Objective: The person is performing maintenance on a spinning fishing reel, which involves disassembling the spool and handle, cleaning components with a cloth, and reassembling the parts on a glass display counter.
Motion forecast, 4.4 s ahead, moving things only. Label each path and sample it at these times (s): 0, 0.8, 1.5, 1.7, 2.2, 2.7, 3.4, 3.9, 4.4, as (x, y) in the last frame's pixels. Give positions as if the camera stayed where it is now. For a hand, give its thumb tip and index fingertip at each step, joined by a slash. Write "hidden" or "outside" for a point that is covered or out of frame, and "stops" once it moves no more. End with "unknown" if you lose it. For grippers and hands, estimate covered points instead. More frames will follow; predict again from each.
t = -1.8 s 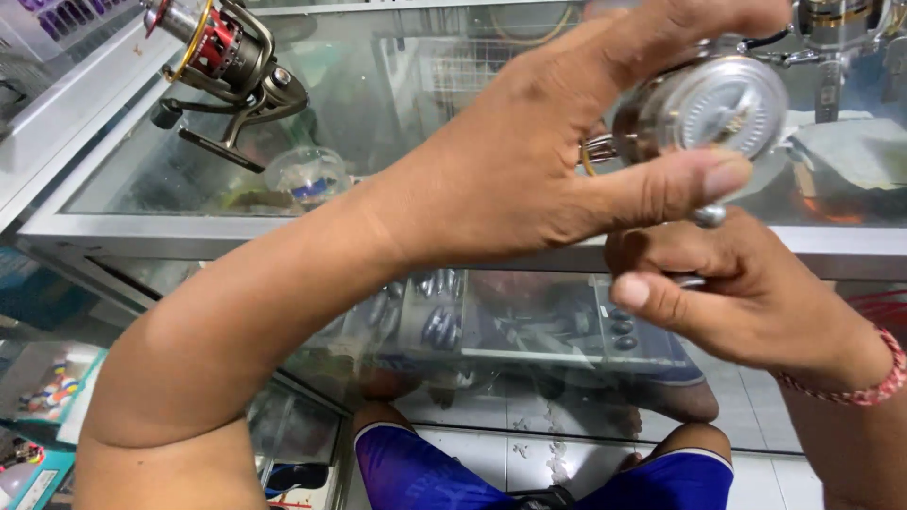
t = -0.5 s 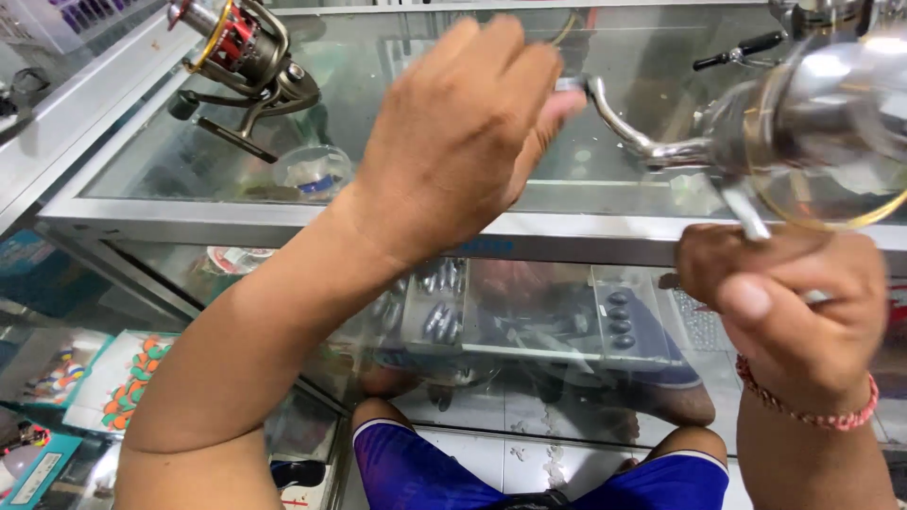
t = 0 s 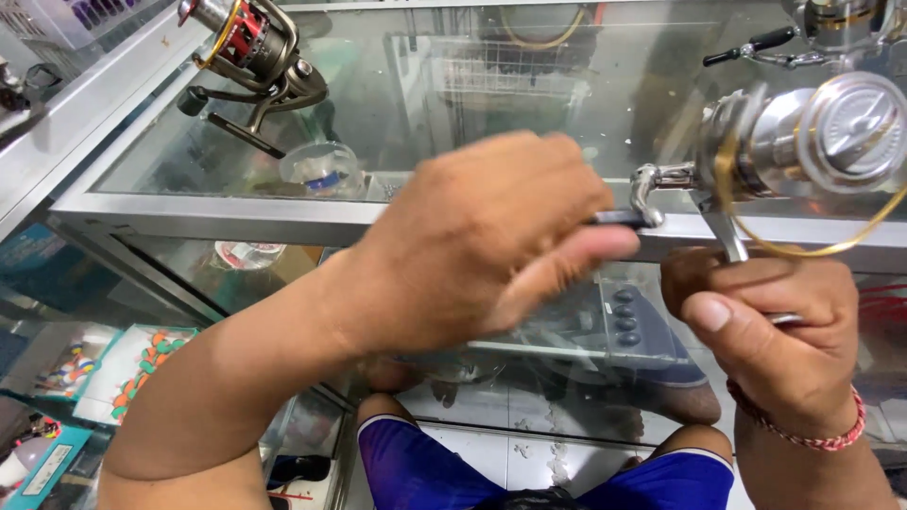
silver spinning reel with gold bail: (772, 149) (743, 174) (794, 182) (786, 193) (793, 170) (743, 157) (657, 207) (592, 198) (603, 220)
left hand: (624, 240)/(571, 234) (567, 161)/(566, 154) (624, 283)/(633, 275) (628, 266)/(633, 237) (553, 225)/(547, 215) (645, 286)/(645, 89) (653, 278)/(649, 146) (626, 241)/(610, 182) (628, 265)/(625, 211)
right hand: (695, 309)/(764, 343) (681, 322)/(745, 351) (722, 334)/(787, 359) (709, 342)/(754, 377) (759, 327)/(774, 367) (661, 289)/(712, 335) (620, 358)/(624, 367) (684, 362)/(660, 288) (648, 269)/(660, 248)

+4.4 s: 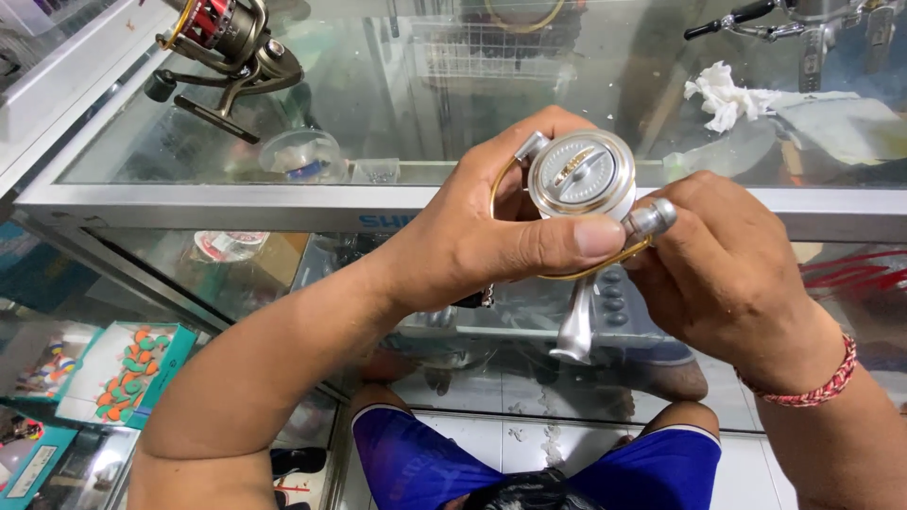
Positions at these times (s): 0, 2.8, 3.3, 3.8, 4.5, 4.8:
silver spinning reel with gold bail: (581, 191) outside stops
bronze spinning reel with red spool: (230, 40) (309, 46) (409, 39) (528, 30) stops
left hand: (604, 233)/(604, 181) (435, 154)/(437, 128) unknown

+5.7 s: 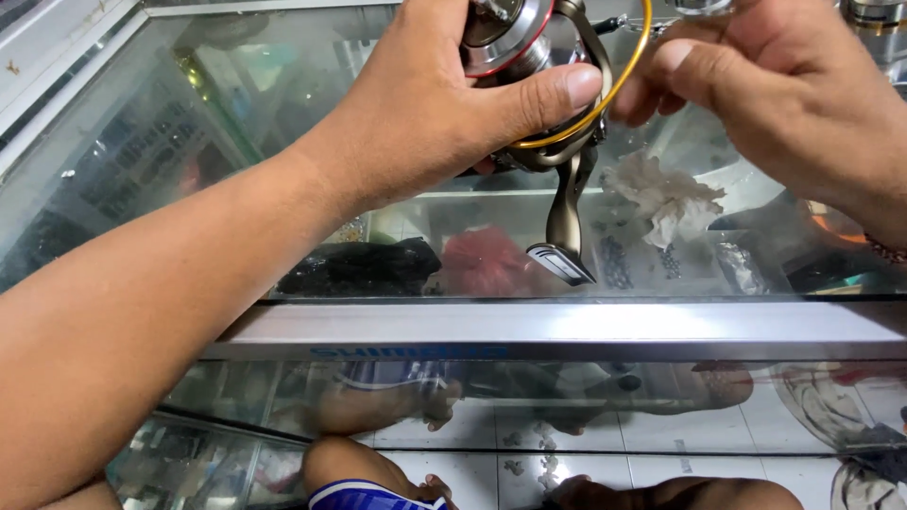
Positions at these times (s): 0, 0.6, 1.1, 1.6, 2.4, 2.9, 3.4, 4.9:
left hand: (587, 87)/(546, 10) (594, 89)/outside (588, 86)/(562, 0) (592, 90)/outside (597, 92)/(569, 8) (591, 94)/(567, 13) (591, 95)/(573, 3) (576, 92)/(561, 15)
right hand: (663, 59)/(625, 97) (697, 31)/(639, 94) (712, 12)/(645, 101) outside/(653, 81) (720, 40)/(639, 107) (703, 66)/(641, 113) (623, 144)/(619, 129) (638, 82)/(604, 57)

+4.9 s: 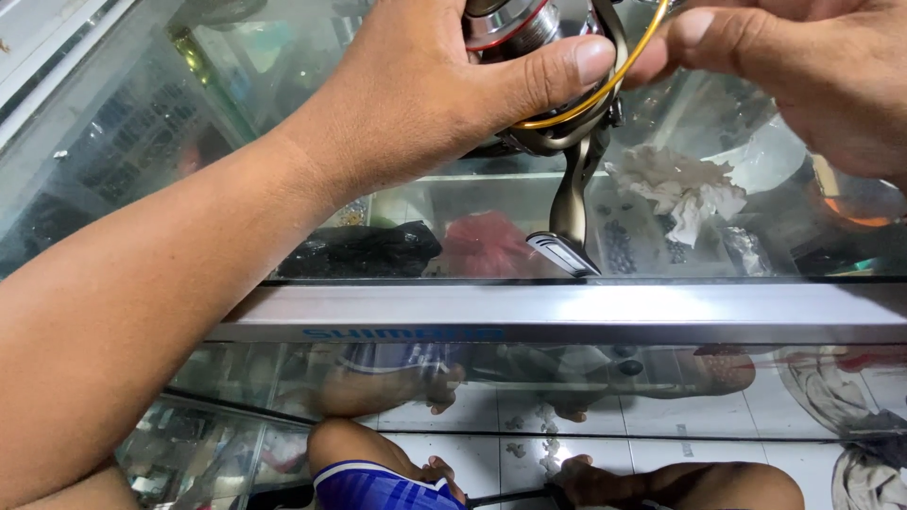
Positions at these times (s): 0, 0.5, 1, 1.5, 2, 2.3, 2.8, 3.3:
right hand: (653, 53)/(616, 27) (608, 103)/(628, 120) (615, 113)/(627, 110) (612, 118)/(614, 109) (615, 114)/(615, 101) (607, 117)/(612, 115) (611, 115)/(605, 107) (614, 122)/(615, 110)

